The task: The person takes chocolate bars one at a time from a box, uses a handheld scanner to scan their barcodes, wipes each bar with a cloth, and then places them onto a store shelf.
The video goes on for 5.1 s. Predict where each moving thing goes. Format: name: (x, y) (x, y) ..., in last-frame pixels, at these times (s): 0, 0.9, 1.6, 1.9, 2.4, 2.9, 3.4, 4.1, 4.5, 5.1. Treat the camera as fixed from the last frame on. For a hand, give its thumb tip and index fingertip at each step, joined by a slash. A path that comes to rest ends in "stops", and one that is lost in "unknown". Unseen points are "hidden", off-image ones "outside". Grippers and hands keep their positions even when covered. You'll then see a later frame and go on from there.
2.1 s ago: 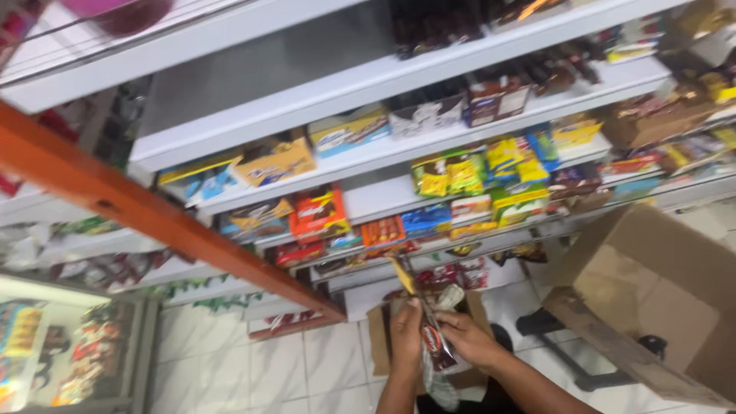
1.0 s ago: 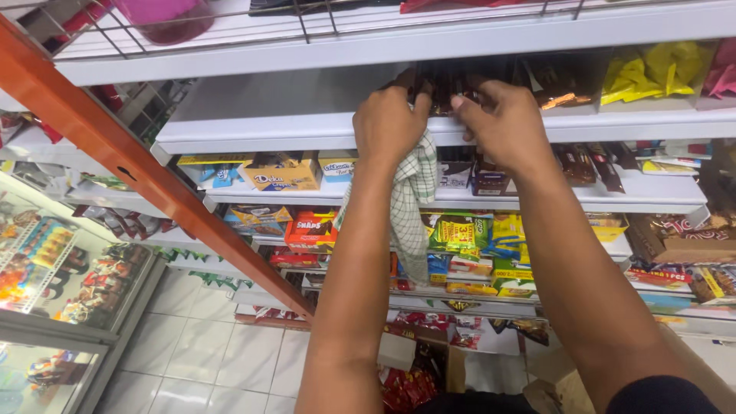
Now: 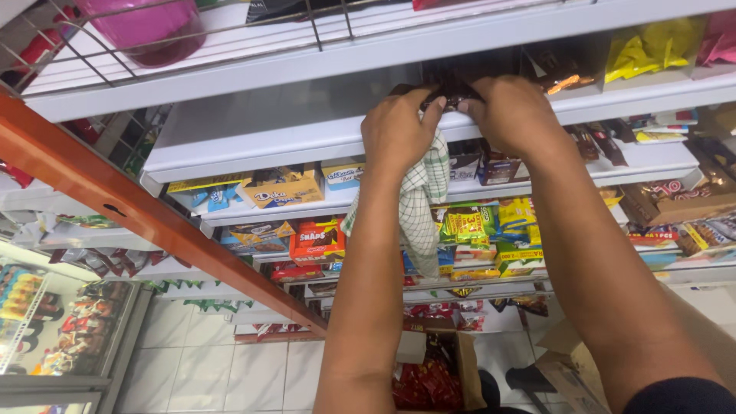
green-checked white cloth: (420, 205) (423, 212) outside (453, 413) outside outside outside stops
brown and gold chocolate bar: hidden hidden hidden hidden hidden hidden hidden hidden (484, 409) outside
left hand: (442, 100)/(433, 87) (451, 114)/(423, 84) (462, 406)/(459, 398) (452, 411)/(450, 408) outside outside outside outside outside outside
right hand: (460, 107)/(474, 89) (463, 126)/(472, 85) (463, 413)/(462, 408) outside outside (659, 407)/(662, 401) outside (449, 363)/(454, 353) (483, 404)/(480, 388) outside

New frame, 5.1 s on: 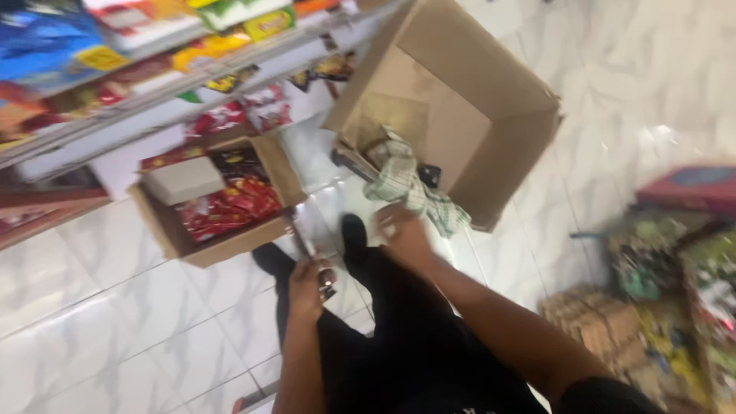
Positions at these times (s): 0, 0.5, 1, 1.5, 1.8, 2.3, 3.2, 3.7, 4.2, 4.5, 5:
green-checked white cloth: (408, 184) (438, 192) (381, 219) (171, 292) (185, 282) (223, 285) (222, 311) (222, 360) (243, 359) (263, 324) (328, 198)
brown and gold chocolate bar: (307, 251) (356, 197) (310, 222) (236, 300) (232, 313) (217, 275) (197, 287) (119, 304) (156, 304) (115, 248) hidden
left hand: (321, 258)/(324, 252) (368, 218)/(372, 215) (328, 269)/(332, 257) (244, 324)/(256, 314) (234, 316)/(242, 308) (231, 304)/(236, 294) (205, 312)/(203, 296) (114, 324)/(122, 310) (177, 294)/(165, 271) (140, 255)/(152, 233) unknown
right hand: (384, 222)/(382, 220) (460, 163)/(457, 164) (323, 246)/(333, 236) (217, 250)/(212, 248) (203, 247)/(197, 242) (217, 277)/(216, 264) (207, 274)/(198, 268) (194, 349)/(196, 328) (219, 346)/(227, 326) (247, 303)/(252, 291) (309, 166)/(307, 150)

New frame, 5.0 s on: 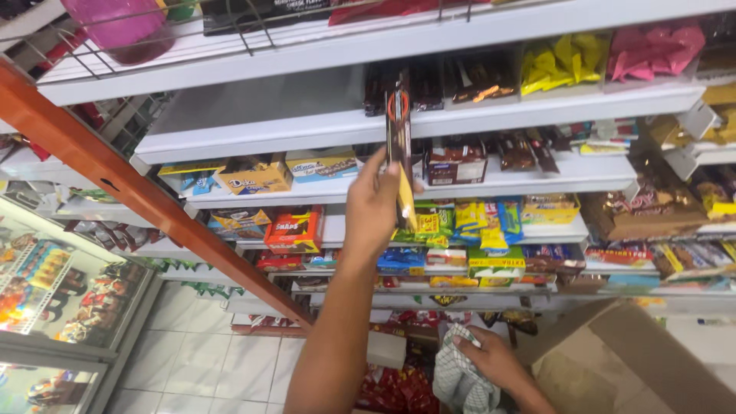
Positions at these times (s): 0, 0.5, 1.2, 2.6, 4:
green-checked white cloth: (462, 374) (483, 358) (477, 359) (415, 395) outside
brown and gold chocolate bar: (399, 147) (418, 86) (408, 81) hidden hidden
left hand: (396, 168)/(400, 150) (432, 90)/(408, 86) (442, 96)/(423, 96) (393, 371)/(396, 374) outside
right hand: (459, 344)/(459, 337) (487, 320)/(485, 319) (475, 326)/(473, 322) (404, 380)/(400, 372) outside

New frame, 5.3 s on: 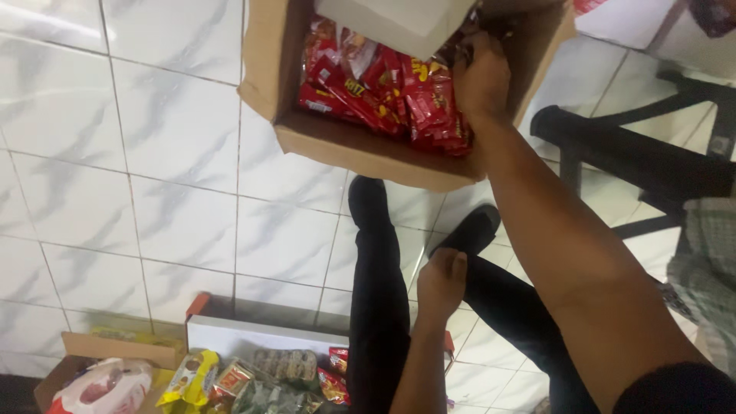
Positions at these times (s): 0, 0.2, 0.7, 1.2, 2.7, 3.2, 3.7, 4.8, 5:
green-checked white cloth: (707, 276) (707, 276) (707, 276) outside hidden hidden hidden hidden hidden
brown and gold chocolate bar: hidden (493, 96) (536, 353) outside hidden hidden hidden hidden hidden
left hand: (462, 256)/(460, 256) (469, 249)/(466, 248) (515, 329)/(516, 327) outside unknown
right hand: (461, 56)/(470, 36) (487, 96)/(491, 83) outside outside unknown

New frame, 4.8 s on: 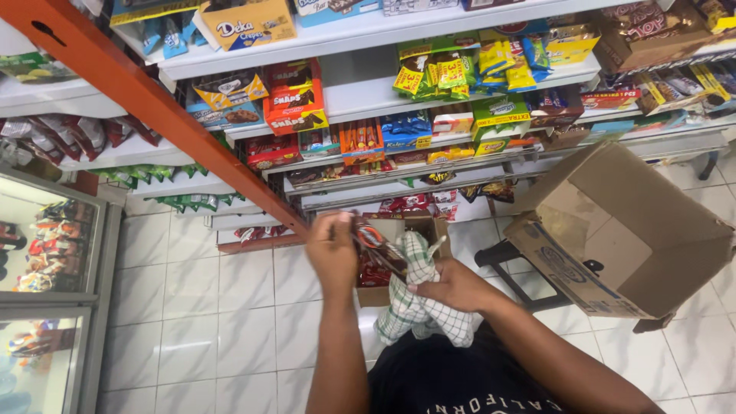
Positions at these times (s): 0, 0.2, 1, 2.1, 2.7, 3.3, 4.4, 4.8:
green-checked white cloth: (420, 297) (423, 305) (531, 230) (521, 243) stops
brown and gold chocolate bar: (378, 247) (317, 242) (518, 264) (514, 235) (547, 235) (519, 269) (518, 241) (439, 180)
black handheld barcode scanner: (592, 266) (592, 266) (592, 266) (644, 255) (558, 236) (579, 230) (561, 272) (561, 272)
left hand: (345, 218)/(348, 222) (258, 227)/(267, 229) (506, 215)/(506, 218) (476, 179)/(493, 175) (563, 172)/(576, 191) (503, 209)/(514, 218) (491, 193)/(486, 204) (439, 184)/(442, 186)
right hand: (413, 290)/(411, 286) (422, 299)/(420, 293) (556, 229)/(563, 228) (685, 287)/(662, 273) (599, 266)/(585, 244) (591, 249)/(595, 252) (534, 262)/(524, 263) (459, 211)/(448, 196)

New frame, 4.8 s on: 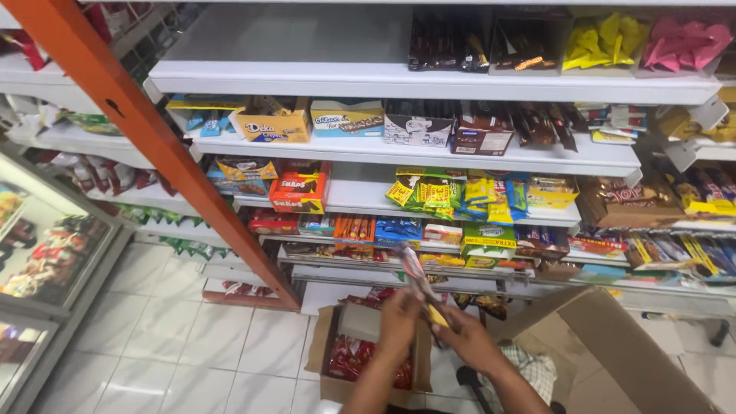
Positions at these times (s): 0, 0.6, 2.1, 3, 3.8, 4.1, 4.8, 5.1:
green-checked white cloth: (527, 374) (527, 374) (527, 374) (527, 374) (527, 374) (527, 374) (527, 374) (503, 372)
brown and gold chocolate bar: (423, 293) (442, 71) (446, 33) hidden hidden hidden hidden hidden
brown and gold chocolate bar: hidden hidden hidden hidden hidden (391, 343) (403, 404) (404, 383)
left hand: (421, 298)/(424, 300) (366, 282)/(371, 291) (379, 317)/(380, 321) outside (402, 409)/(407, 411) (409, 401)/(414, 405) (407, 411)/outside (409, 393)/(410, 389)
right hand: (436, 327)/(430, 310) (443, 111)/(448, 87) (433, 44)/(444, 25) outside (390, 346)/(391, 335) (386, 357)/(390, 347) (468, 370)/(469, 357) (508, 363)/(522, 354)

